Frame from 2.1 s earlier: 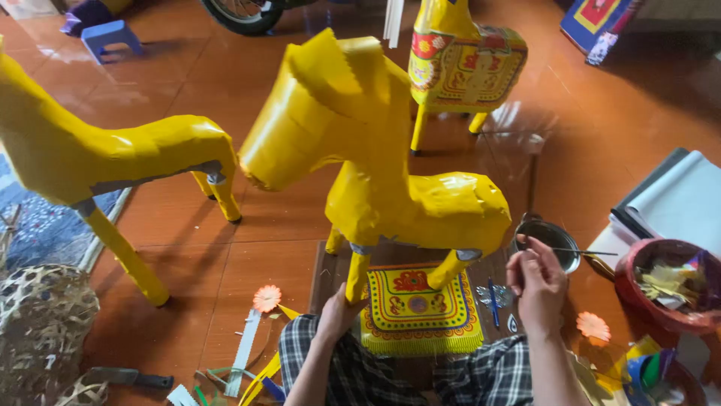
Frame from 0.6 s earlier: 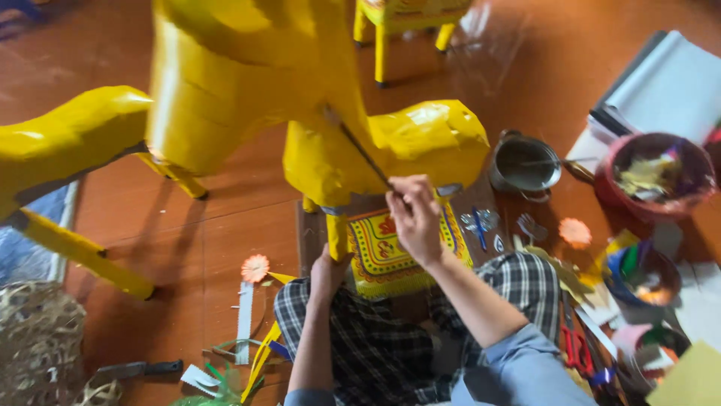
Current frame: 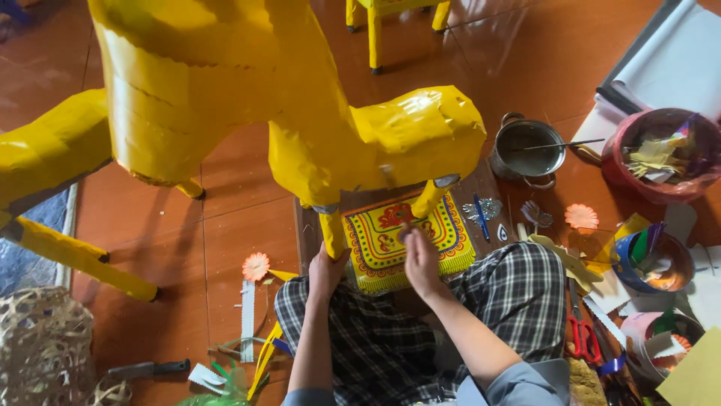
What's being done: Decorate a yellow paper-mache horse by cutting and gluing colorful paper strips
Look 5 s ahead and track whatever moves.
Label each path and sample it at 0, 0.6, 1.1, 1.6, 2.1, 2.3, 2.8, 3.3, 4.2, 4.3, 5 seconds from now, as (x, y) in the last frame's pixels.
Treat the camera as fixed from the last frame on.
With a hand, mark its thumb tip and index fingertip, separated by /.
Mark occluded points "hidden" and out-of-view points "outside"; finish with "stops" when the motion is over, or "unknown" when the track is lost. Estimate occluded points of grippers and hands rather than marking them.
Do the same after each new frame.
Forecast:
yellow paper-mache horse: (329, 135) (330, 131) (336, 131) (331, 132) (344, 134) (347, 133) (348, 130) (348, 132) (325, 134) (318, 132) (314, 132)
thin dark glue brush: (398, 205) (428, 192) (373, 208) (479, 177) (395, 211) (351, 214) (357, 219) (337, 216) (285, 165) (281, 164) (483, 216)
left hand: (351, 250)/(335, 247) (351, 250)/(336, 247) (350, 250)/(334, 249) (350, 251)/(333, 250) (350, 250)/(334, 248) (349, 250)/(332, 249) (349, 251)/(333, 247) (349, 251)/(333, 247) (225, 133)/(224, 125) (221, 134)/(213, 125) (206, 161)/(214, 155)
right hand: (410, 235)/(399, 229) (417, 224)/(416, 222) (383, 233)/(375, 229) (467, 209)/(464, 207) (406, 239)/(405, 233) (371, 243)/(373, 235) (372, 246)/(373, 240) (363, 240)/(358, 234) (316, 198)/(309, 185) (313, 196)/(306, 182) (488, 229)/(494, 209)

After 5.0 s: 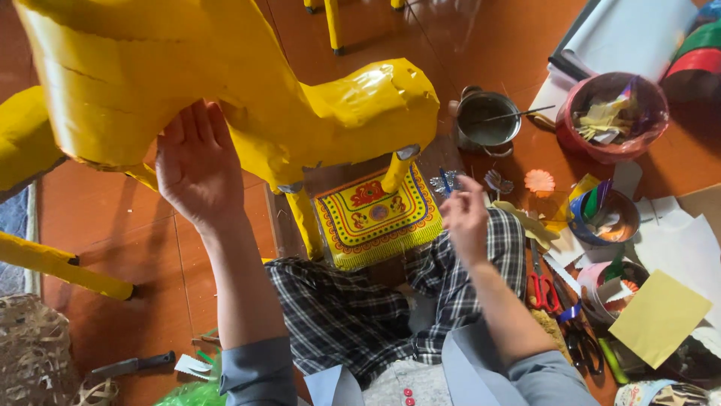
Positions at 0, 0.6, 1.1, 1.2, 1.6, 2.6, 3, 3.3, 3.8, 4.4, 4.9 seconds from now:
thin dark glue brush: (446, 184) (483, 151) (487, 136) stops
pale gold scalloped paper strip: hidden hidden hidden hidden hidden (517, 210) (522, 213) (527, 212) (525, 208) (525, 206) (532, 201)
left hand: (165, 144)/(172, 138) (274, 256)/(274, 243) (377, 259)/(375, 260) (377, 262)/(372, 252) (380, 265)/(378, 260) (386, 269)/(385, 263) (387, 271)/(386, 262) (388, 267)/(385, 260) (387, 266)/(385, 261) stops
right hand: (452, 196)/(457, 176) (501, 154)/(489, 156) (460, 195)/(460, 203) (455, 189)/(456, 174) (462, 140)/(469, 132) (532, 225)/(532, 221) (535, 235)/(533, 237) (528, 229)/(535, 237) (536, 224)/(533, 232) (540, 231)/(536, 231) (532, 215)/(536, 229)

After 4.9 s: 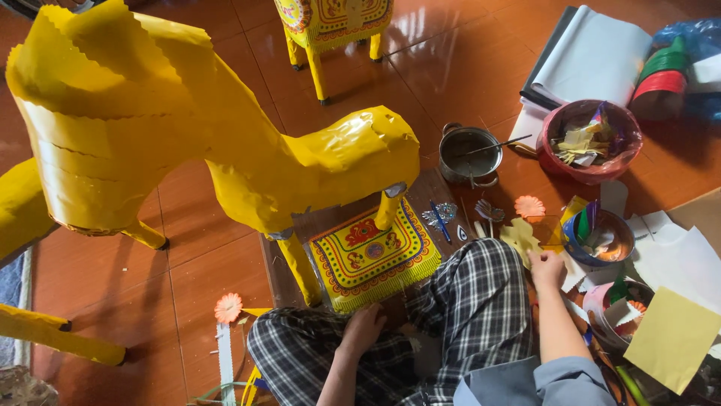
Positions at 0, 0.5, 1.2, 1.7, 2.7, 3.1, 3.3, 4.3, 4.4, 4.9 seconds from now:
thin dark glue brush: (470, 173) (470, 173) (470, 173) (470, 173) (470, 173) (470, 173) (470, 173) (470, 173) (467, 173) (452, 173)
pale gold scalloped paper strip: (525, 235) (534, 236) (434, 245) (377, 287) (381, 267) (384, 262) (381, 262) (366, 265) stops
left hand: (385, 317)/(380, 314) (387, 316)/(384, 306) (389, 292)/(387, 290) (365, 268)/(363, 268) (379, 248)/(376, 254) (378, 252)/(375, 248) (374, 261)/(371, 239) (368, 272)/(362, 280) (370, 274)/(365, 277) (362, 272)/(364, 279)
right hand: (527, 249)/(533, 262) (539, 253)/(543, 261) (438, 257)/(434, 251) (389, 292)/(384, 291) (392, 258)/(386, 249) (387, 291)/(382, 277) (385, 293)/(381, 278) (445, 188)/(450, 190) (471, 184)/(472, 174) (453, 196)/(458, 187)

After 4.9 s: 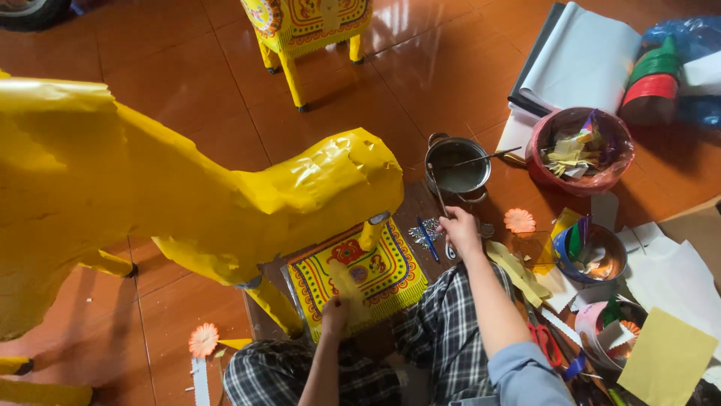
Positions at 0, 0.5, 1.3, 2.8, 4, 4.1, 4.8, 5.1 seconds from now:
thin dark glue brush: (438, 194) (455, 192) hidden (464, 207) (466, 192) stops
pale gold scalloped paper strip: (347, 289) (335, 302) (329, 302) (330, 301) (333, 303) (341, 317) (351, 281) (350, 276)
left hand: (346, 298)/(348, 305) (342, 308)/(336, 312) (340, 312)/(333, 317) (336, 303)/(334, 309) (341, 310)/(338, 311) (346, 309)/(342, 302) (358, 282)/(349, 257) (358, 286)/(349, 260)
right hand: (441, 219)/(445, 207) (457, 220)/(453, 213) (395, 311)/(379, 299) (478, 235)/(476, 222) (375, 338)/(373, 322) (371, 324)/(367, 312) (363, 292)/(364, 287) (367, 294)/(363, 286)

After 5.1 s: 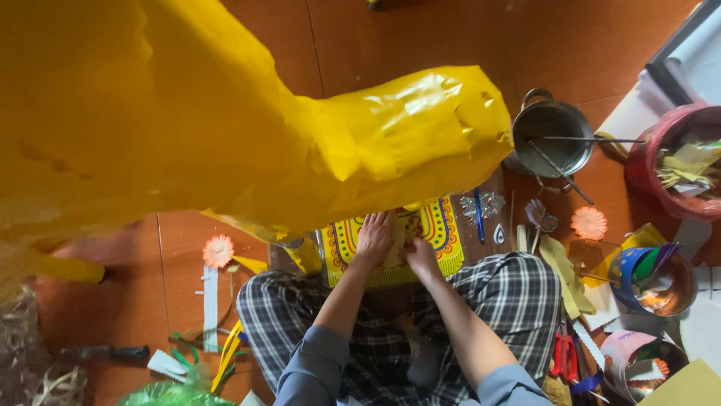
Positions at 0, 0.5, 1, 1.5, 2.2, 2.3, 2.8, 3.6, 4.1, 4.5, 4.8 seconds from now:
pale gold scalloped paper strip: (395, 237) (392, 240) (389, 250) (393, 246) (393, 246) (393, 246) (393, 247) (400, 255) (368, 352) (368, 305) (391, 284)
patterned yellow fringed paper sheet: (392, 237) (392, 237) (392, 237) (392, 237) (393, 249) (393, 249) (395, 255) (392, 261) (372, 369) (370, 332) (393, 304)
left hand: (394, 242)/(391, 212) (389, 232)/(391, 204) (369, 256)/(377, 231) (342, 267)/(324, 255) (342, 262)/(330, 250) (342, 254)/(340, 259) (346, 263)/(345, 255) (371, 270)/(365, 260) (315, 297)/(321, 288) (297, 303)/(300, 300) (291, 278)/(295, 292)
right hand: (404, 257)/(400, 246) (389, 278)/(381, 254) (388, 285)/(386, 263) (385, 274)/(378, 264) (355, 296)/(359, 293) (365, 291)/(365, 290) (367, 283)/(363, 275) (364, 332)/(364, 342) outside (425, 284)/(420, 273) (469, 225)/(481, 204)

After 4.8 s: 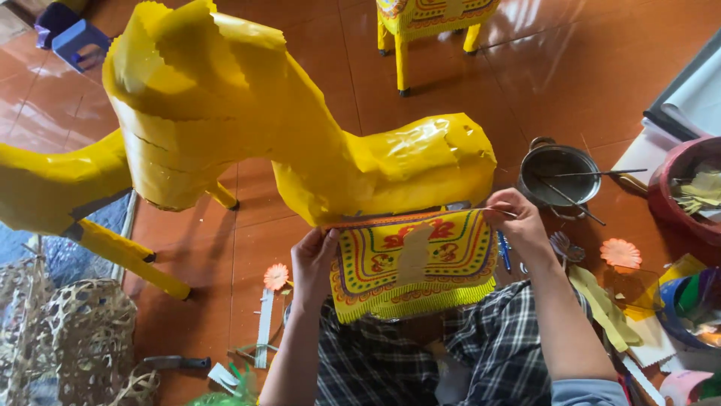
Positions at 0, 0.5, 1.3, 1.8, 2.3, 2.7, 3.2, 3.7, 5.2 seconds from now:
pale gold scalloped paper strip: (413, 253) (418, 239) (414, 221) (414, 221) (411, 224) hidden hidden hidden hidden
patterned yellow fringed paper sheet: (413, 261) (417, 238) (416, 223) (417, 220) (411, 222) (408, 220) (417, 219) (418, 216) (410, 215)
left hand: (340, 230)/(342, 243) (334, 220)/(334, 227) (329, 225)/(325, 229) (329, 218)/(323, 226) (396, 195)/(406, 187) (442, 161)/(413, 141) (443, 165)/(415, 147) (443, 161)/(414, 145) (443, 159)/(415, 144)
right hand: (479, 216)/(487, 199) (500, 186)/(499, 183) (486, 171)/(494, 174) (485, 169)/(492, 175) (480, 170)/(488, 178) (484, 171)/(486, 177) (517, 201)/(520, 191) (510, 175)/(511, 155) (487, 189)/(491, 164)

